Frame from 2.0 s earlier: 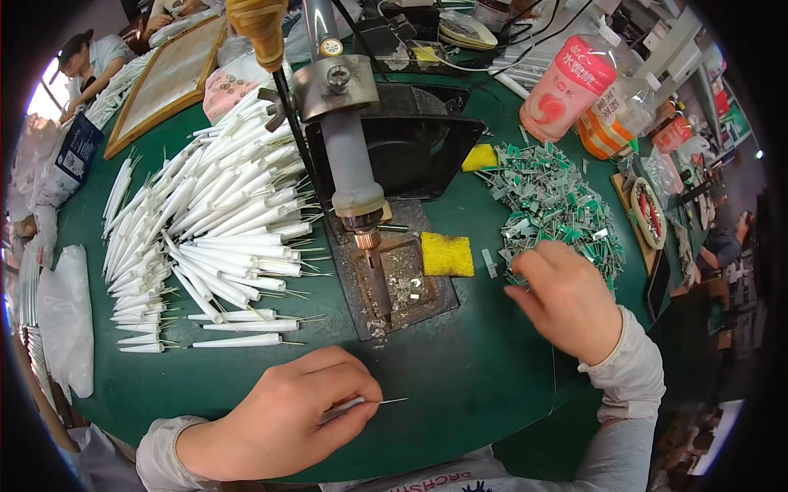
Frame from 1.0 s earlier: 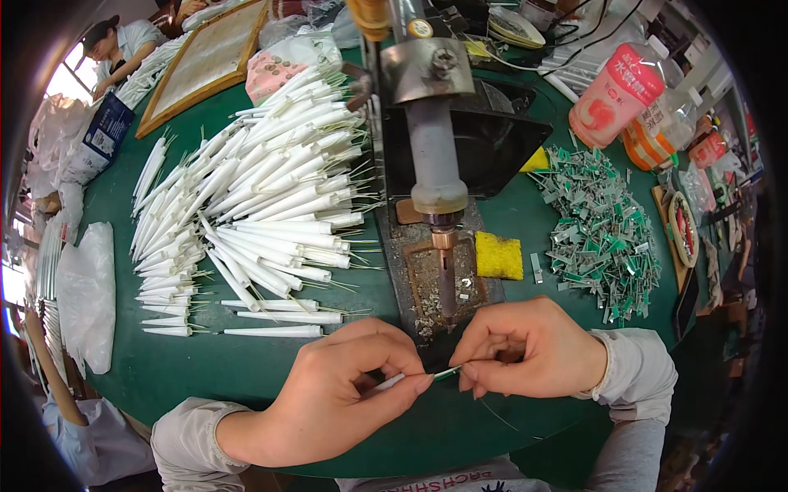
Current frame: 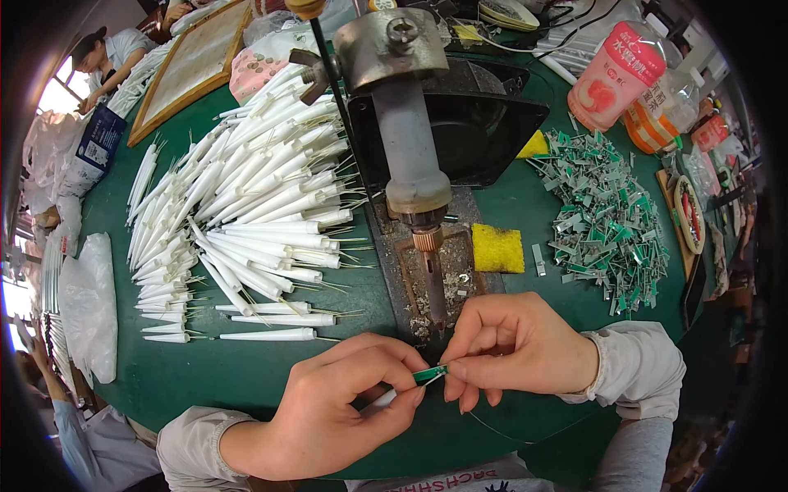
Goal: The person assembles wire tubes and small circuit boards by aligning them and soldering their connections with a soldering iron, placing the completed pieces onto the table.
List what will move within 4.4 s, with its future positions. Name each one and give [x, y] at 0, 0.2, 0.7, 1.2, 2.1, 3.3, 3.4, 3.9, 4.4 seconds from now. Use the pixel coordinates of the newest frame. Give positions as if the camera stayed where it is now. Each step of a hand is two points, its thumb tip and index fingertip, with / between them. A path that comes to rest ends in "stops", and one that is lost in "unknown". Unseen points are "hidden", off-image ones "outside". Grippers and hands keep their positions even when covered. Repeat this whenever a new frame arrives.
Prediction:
white wire tube: [383, 399] [381, 399] [370, 373] hidden hidden hidden [382, 427] stops
white wire tube: [271, 335] [271, 335] [271, 335] [271, 335] [271, 335] [271, 335] [271, 335] [280, 354] [367, 393]
small green circuit board: [430, 374] [430, 373] [429, 350] [435, 335] [428, 333] [455, 430] stops
small green circuit board: [538, 260] [538, 260] [538, 260] [538, 260] [538, 260] [534, 265] [536, 266] [479, 361] [475, 342]
thin solder wire: [485, 423] [485, 422] [482, 411] [509, 403] [492, 392] [579, 362] [578, 363] [513, 395] [522, 379]
yellow sponge: [497, 248] [497, 248] [497, 248] [497, 248] [497, 248] [497, 248] [497, 248] [478, 264] [479, 263]
left hand: [414, 396]/[409, 388] [412, 394]/[411, 387] [406, 370]/[405, 364] [413, 354]/[407, 349] [411, 347]/[403, 346] [419, 434]/[424, 422] [378, 402]/[382, 387] [319, 375]/[329, 349] [405, 396]/[413, 381]
right hand: [456, 372]/[455, 364] [455, 371]/[454, 364] [471, 359]/[459, 341] [474, 354]/[495, 345] [469, 342]/[486, 328] [547, 273]/[559, 261] [550, 272]/[560, 260] [503, 364]/[505, 350] [501, 342]/[499, 331]

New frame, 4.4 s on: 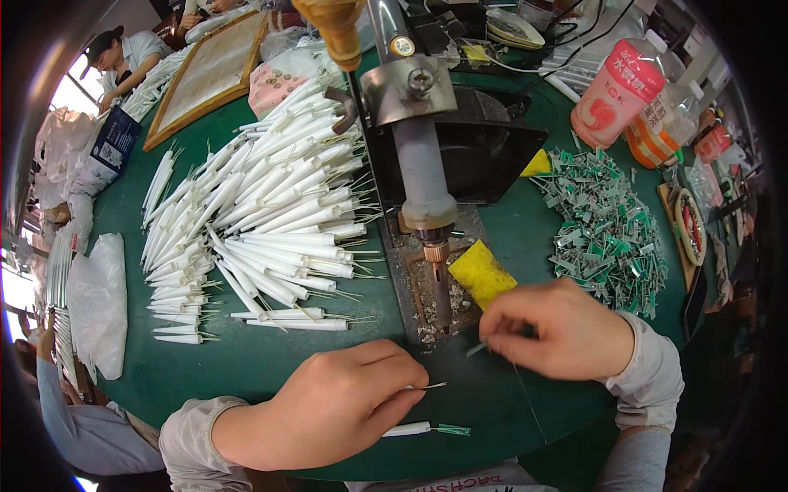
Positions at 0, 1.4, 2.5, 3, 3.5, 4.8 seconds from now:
white wire tube: [376, 394] hidden [380, 395] [381, 371] [380, 361] [374, 373]
small green circuit board: [478, 348] [448, 385] [440, 382] [438, 356] [442, 340] [431, 359]
thin solder wire: [522, 385] [506, 420] [484, 412] [485, 405] [510, 406] [589, 367]
left hand: [411, 399]/[419, 385] [419, 401]/[428, 395] [419, 399]/[419, 394] [418, 374]/[419, 369] [421, 358]/[419, 353] [409, 372]/[405, 369]
right hand: [503, 350]/[501, 339] [466, 397]/[464, 387] [464, 385]/[464, 373] [477, 360]/[469, 333] [477, 359]/[491, 346] [573, 260]/[584, 250]

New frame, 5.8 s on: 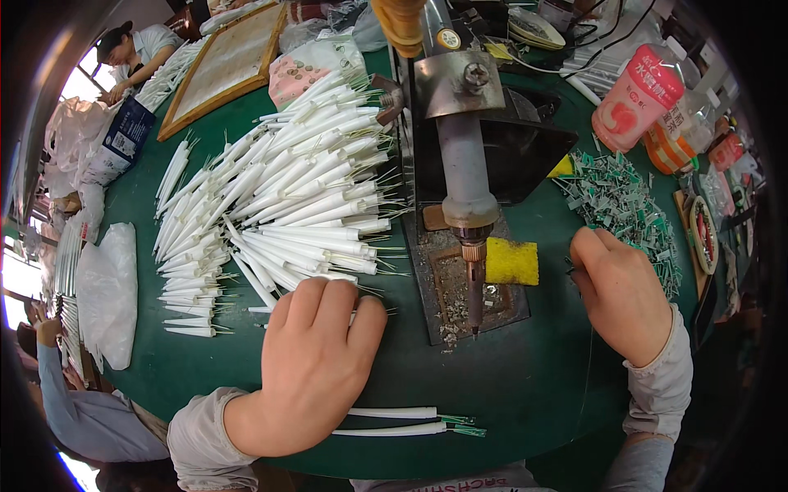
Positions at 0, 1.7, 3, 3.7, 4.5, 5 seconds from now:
white wire tube: [323, 319] [405, 392] [401, 365] [408, 363] [390, 354] [399, 393]
small green circuit board: [574, 269] [455, 376] [466, 342] [472, 341] [456, 332] [463, 341]
thin solder wire: [589, 363] [499, 424] [511, 398] [512, 388] [535, 381] [542, 389]
left hand: [363, 337]/[369, 315] [438, 390]/[436, 384] [445, 361]/[443, 357] [443, 357]/[441, 357] [444, 346]/[435, 347] [446, 354]/[437, 355]
right hand: [584, 275]/[584, 265] [476, 373]/[475, 368] [514, 335]/[517, 326] [522, 317]/[527, 315] [523, 318]/[528, 314] [519, 338]/[531, 323]

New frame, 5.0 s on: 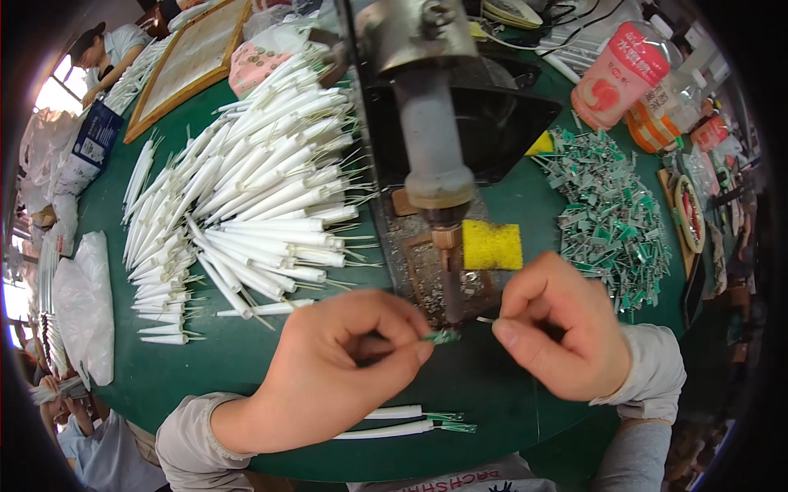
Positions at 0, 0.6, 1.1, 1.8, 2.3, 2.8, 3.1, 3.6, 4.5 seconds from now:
white wire tube: [376, 395] [390, 429] stops
white wire tube: [267, 309] [267, 309] [279, 324] [329, 366] [377, 399] [384, 409] [384, 408] [382, 402] [369, 368]
small green circuit board: [442, 336] [438, 422] stops
small green circuit board: hidden hidden hidden [567, 193] [475, 356] [443, 377] [440, 374] [443, 377] [446, 339]
thin solder wire: [532, 384] [571, 351] [578, 351] [578, 349] [516, 396] [484, 412] [483, 411] [480, 410] [497, 399]
left hand: [424, 351]/[414, 353] [383, 406]/[385, 397] [327, 345]/[336, 326] [408, 389]/[411, 379] [415, 399]/[422, 389] [420, 405]/[425, 395] [418, 404]/[422, 395] [418, 397]/[420, 395] [423, 358]/[421, 352]
right hand: [503, 330]/[515, 313] [567, 195]/[566, 189] [588, 185]/[597, 184] [577, 206]/[588, 201] [512, 360]/[514, 346] [465, 369]/[465, 365] unknown

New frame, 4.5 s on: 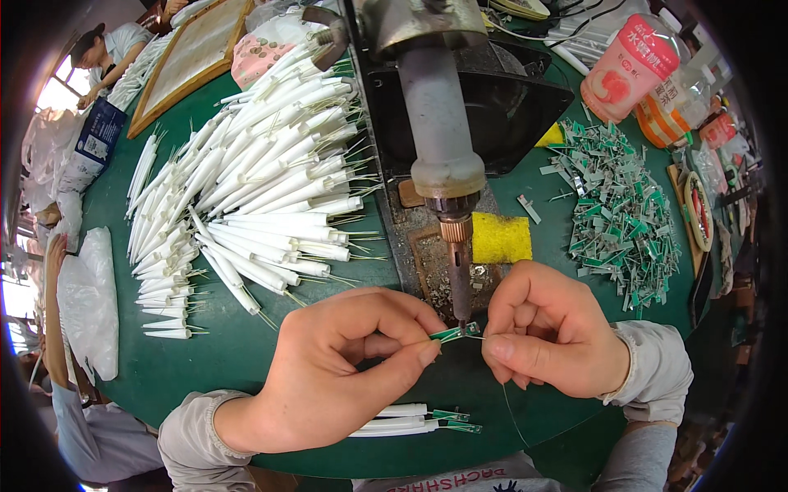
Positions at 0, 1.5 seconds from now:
small green circuit board: [456, 333] [435, 348]
thin solder wire: [506, 396] [574, 371]
left hand: [431, 352]/[430, 347] [413, 359]/[413, 360]
right hand: [490, 352]/[498, 337] [537, 269]/[544, 257]

